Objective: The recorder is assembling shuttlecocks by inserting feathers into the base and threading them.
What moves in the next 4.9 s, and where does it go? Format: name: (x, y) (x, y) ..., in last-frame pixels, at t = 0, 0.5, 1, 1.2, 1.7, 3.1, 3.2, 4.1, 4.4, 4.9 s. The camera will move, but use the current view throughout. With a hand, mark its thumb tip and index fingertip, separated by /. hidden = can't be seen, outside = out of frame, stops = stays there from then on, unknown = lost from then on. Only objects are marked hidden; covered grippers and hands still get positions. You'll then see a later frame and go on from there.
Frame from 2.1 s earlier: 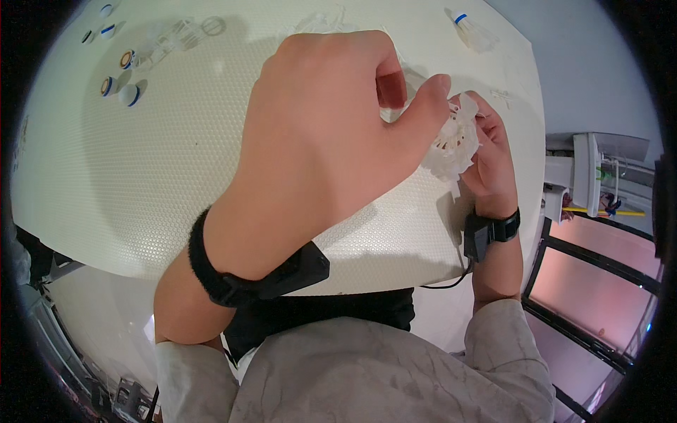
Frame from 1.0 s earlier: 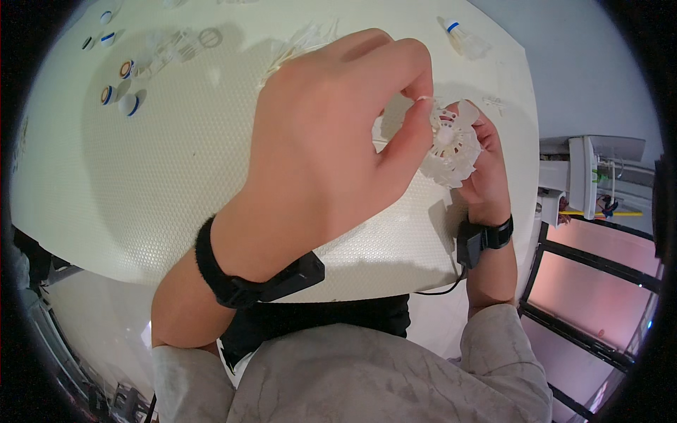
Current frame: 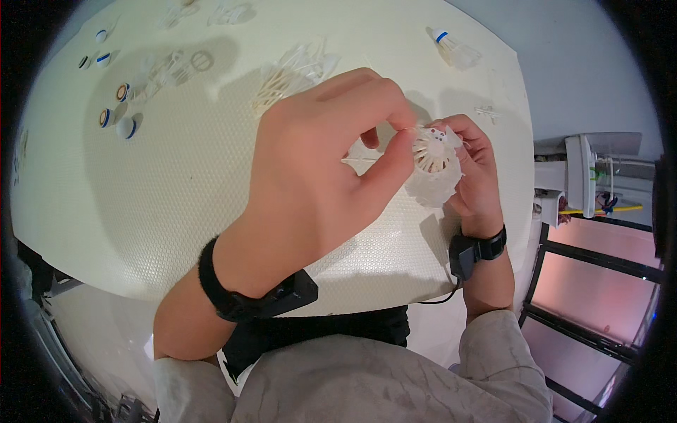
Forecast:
white feather shuttlecock with blue band: (434, 159) (402, 168) (408, 186) (402, 191) (410, 77) (410, 61) (409, 60) (351, 80) (234, 1) (270, 4)
white feather: hidden hidden hidden hidden hidden hidden hidden hidden (366, 108) (360, 94)
left hand: (393, 132)/(401, 128) (377, 160)/(388, 133) (403, 170)/(414, 154) (408, 182)/(419, 157) (333, 58)/(339, 20) (206, 294)/(204, 299) (208, 295)/(206, 300) (416, 122)/(415, 91) (287, 14)/(288, 11) (314, 32)/(307, 33)
right hand: (460, 137)/(434, 123) (431, 149)/(417, 134) (435, 176)/(439, 156) (430, 181)/(435, 164) (446, 92)/(425, 82) (443, 77)/(426, 73) (443, 76)/(424, 73) (416, 130)/(393, 115) (389, 118)/(381, 99) (375, 92)/(375, 82)

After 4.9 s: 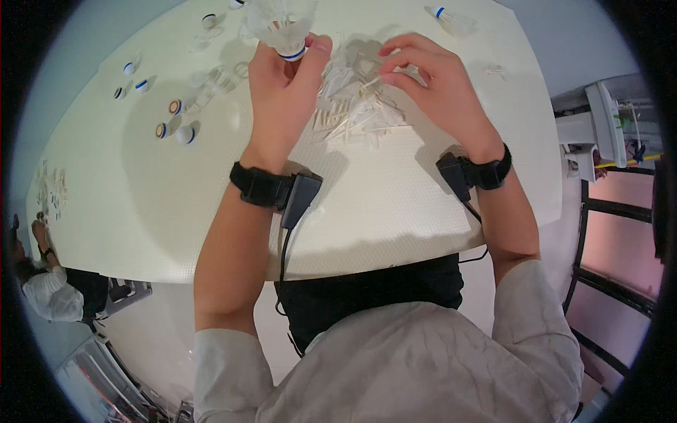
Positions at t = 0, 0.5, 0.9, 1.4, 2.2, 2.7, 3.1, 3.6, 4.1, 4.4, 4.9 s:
white feather shuttlecock with blue band: (284, 25) (306, 59) (293, 57) (301, 64) (299, 78) (299, 79) (294, 67) (299, 68) (295, 66) (299, 68) (301, 70)
white feather: (376, 80) (376, 66) (378, 66) (381, 70) (380, 70) (381, 71) (389, 71) (393, 75) stops
left hand: (325, 41)/(320, 41) (349, 76)/(338, 64) (352, 72)/(338, 67) (356, 79)/(349, 64) (356, 77)/(346, 68) (361, 77)/(358, 71) (364, 80)/(347, 74) (368, 85)/(350, 80) (366, 83)/(346, 79) (371, 84)/(345, 79) (373, 88)/(353, 81)
right hand: (387, 76)/(385, 68) (402, 69)/(396, 56) (404, 74)/(403, 62) (382, 80)/(381, 68) (386, 86)/(407, 46) (401, 73)/(401, 50) (395, 75)/(398, 49) (390, 83)/(391, 58) (403, 76)/(395, 54) (397, 80)/(394, 56) (393, 80)/(391, 59)

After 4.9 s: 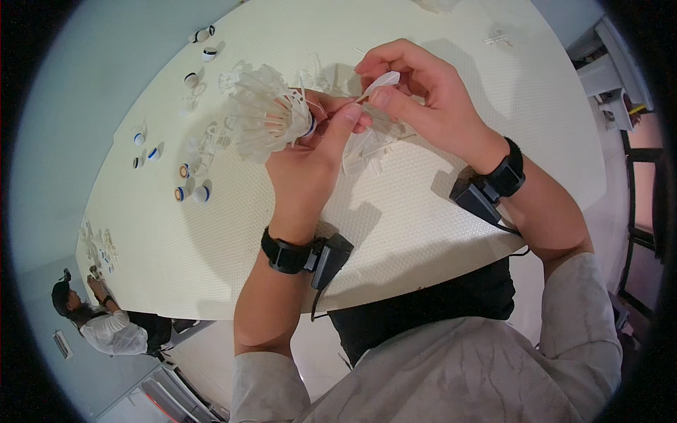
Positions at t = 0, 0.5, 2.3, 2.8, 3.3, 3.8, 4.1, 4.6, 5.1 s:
white feather shuttlecock with blue band: (271, 115) (274, 116) (269, 113) (270, 114) (271, 111) (265, 111) (269, 110) (338, 105) (356, 111)
white feather: (371, 89) (374, 90) (362, 83) (368, 83) (364, 82) (374, 70) (365, 82) (405, 49) (401, 65)
left hand: (353, 107)/(328, 108) (352, 108)/(335, 109) (346, 103)/(324, 115) (347, 103)/(323, 111) (346, 102)/(324, 110) (343, 100)/(321, 106) (347, 100)/(323, 105) (350, 110)/(344, 96) (354, 120)/(347, 96)
right hand: (370, 93)/(361, 69) (367, 100)/(360, 71) (385, 74)/(380, 57) (370, 90)/(375, 57) (383, 74)/(378, 55) (379, 71)/(377, 68) (379, 72)/(376, 70) (419, 42)/(405, 44) (429, 51)/(407, 52)

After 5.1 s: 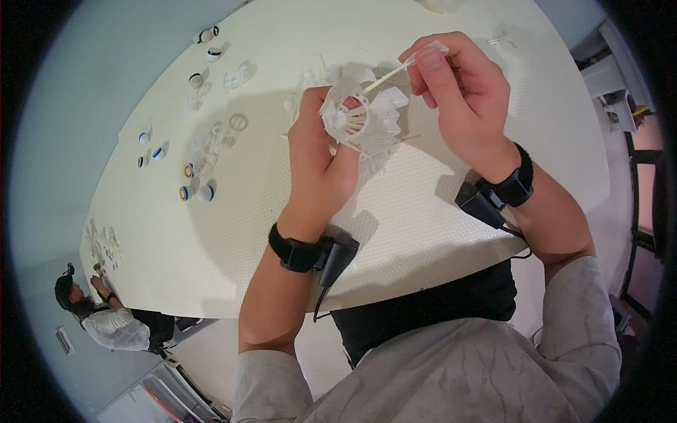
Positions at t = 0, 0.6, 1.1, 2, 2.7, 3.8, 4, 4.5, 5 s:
white feather shuttlecock with blue band: (358, 112) (363, 112) (363, 113) (369, 111) (374, 115) (377, 122) (376, 122) (379, 125) (376, 136)
white feather: (402, 67) (405, 69) (388, 80) (403, 65) (407, 71) (403, 85) (401, 90) (399, 94) (389, 100)
left hand: (355, 121)/(348, 97) (364, 126)/(359, 99) (374, 130)/(374, 108) (377, 129)/(370, 98) (377, 130)/(369, 105) (371, 133)/(366, 110) stops
right hand: (430, 52)/(408, 53) (425, 52)/(407, 58) (411, 48)/(393, 68) (425, 32)/(414, 57) (427, 46)/(421, 56) (419, 70)/(425, 66) (416, 77)/(422, 76) (414, 78)/(419, 81) (416, 94)/(418, 93)

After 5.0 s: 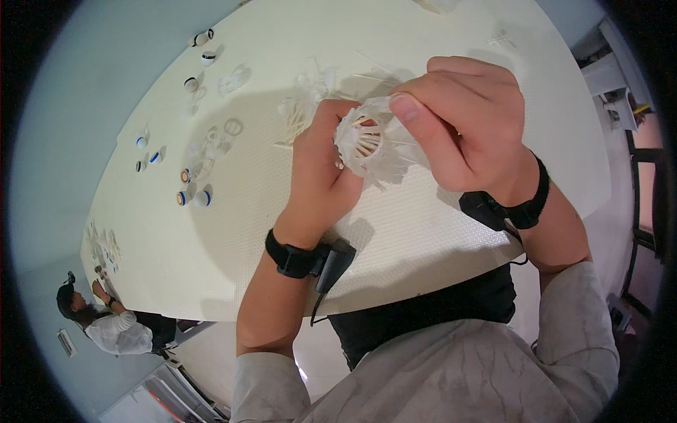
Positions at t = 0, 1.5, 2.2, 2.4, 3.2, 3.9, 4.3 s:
white feather shuttlecock with blue band: (370, 141) (366, 137) (363, 141) (363, 139) (356, 136) (370, 129) (377, 134)
white feather: (381, 106) (379, 101) (373, 109) (371, 107) (360, 103) hidden hidden
left hand: (365, 142)/(364, 113) (367, 144)/(363, 114) (366, 146)/(360, 115) (363, 143)/(361, 114) (354, 141)/(351, 115) (344, 129)/(340, 89) (339, 133)/(351, 91)
right hand: (409, 99)/(411, 98) (394, 94)/(411, 102) (399, 104)/(408, 106) (388, 106)/(408, 113) (379, 104)/(399, 111) (377, 121)/(377, 106) (392, 122)/(379, 107)

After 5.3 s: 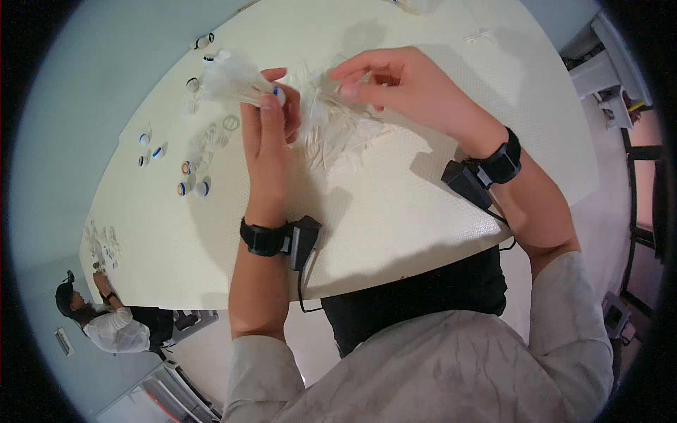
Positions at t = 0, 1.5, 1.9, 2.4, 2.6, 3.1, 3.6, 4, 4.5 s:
white feather shuttlecock with blue band: (241, 82) (354, 25) (352, 38) (369, 55) (376, 61) (384, 69) (391, 70) (394, 81) (391, 91)
white feather: hidden (295, 92) (306, 87) (292, 88) (308, 89) (329, 89) (337, 102) (350, 109) (353, 113)
left hand: (274, 90)/(283, 73) (296, 91)/(291, 66) (307, 92)/(302, 76) (299, 93)/(287, 69) (306, 95)/(282, 67) (310, 100)/(304, 94) (322, 112)/(317, 119) (332, 120)/(327, 130) (333, 125)/(334, 131)
right hand: (347, 85)/(335, 77) (380, 28)/(370, 35) (385, 28)/(364, 31) (387, 36)/(367, 47) (387, 40)/(367, 52) (389, 37)/(379, 61) (390, 40)/(392, 71) (386, 44)/(387, 70) (384, 76)/(371, 62)

